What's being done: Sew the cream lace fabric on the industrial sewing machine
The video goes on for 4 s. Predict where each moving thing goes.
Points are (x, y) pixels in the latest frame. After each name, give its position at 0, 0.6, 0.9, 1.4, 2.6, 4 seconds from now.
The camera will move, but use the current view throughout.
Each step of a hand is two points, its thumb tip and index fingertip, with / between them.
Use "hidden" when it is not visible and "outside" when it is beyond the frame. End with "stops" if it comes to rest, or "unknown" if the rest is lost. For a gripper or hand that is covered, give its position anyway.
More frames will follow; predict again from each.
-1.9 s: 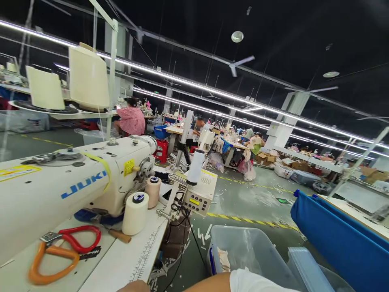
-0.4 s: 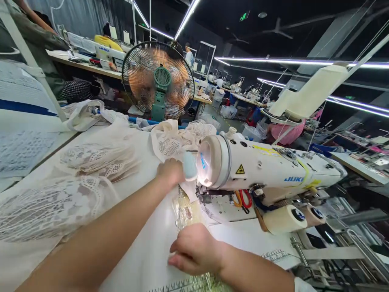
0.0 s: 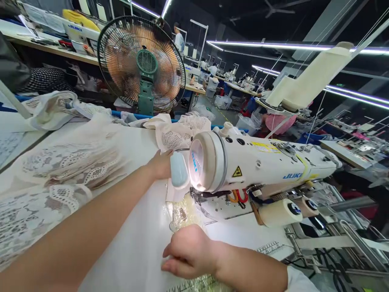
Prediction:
cream lace bra piece: (168, 135) (160, 143) (159, 142) (160, 141) (151, 148) (147, 150)
left hand: (177, 174)/(182, 155) (189, 186)/(182, 181) (187, 185)/(185, 179) (189, 181)/(192, 165) (187, 185)/(193, 177) unknown
right hand: (157, 276)/(164, 262) outside/(166, 272) outside/(167, 285) outside/(170, 291) outside/(163, 286) outside/(161, 287)

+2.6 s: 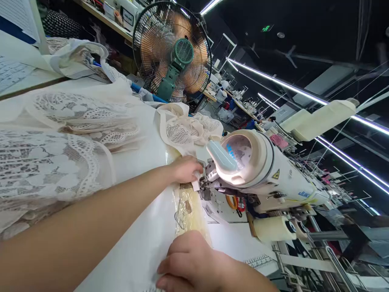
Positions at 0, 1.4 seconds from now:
right hand: (151, 291)/(158, 277) (159, 287)/(160, 277)

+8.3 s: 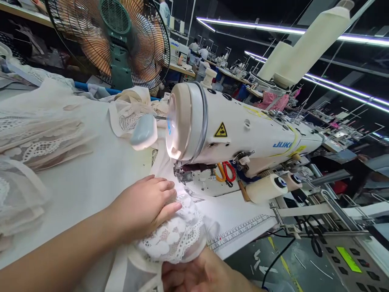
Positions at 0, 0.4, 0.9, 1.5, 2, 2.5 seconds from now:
cream lace bra piece: (173, 231) (175, 227) (175, 214) (173, 200) (164, 203) (155, 190)
left hand: (178, 200)/(173, 201) (177, 206)/(176, 195) (172, 196)/(174, 187) (164, 195)/(167, 177) (156, 199)/(169, 186) (172, 218)/(183, 215)
right hand: outside/(161, 258) outside/(150, 268) (161, 278)/(143, 242) (146, 277)/(130, 228) (194, 202)/(194, 208) (189, 210)/(187, 214)

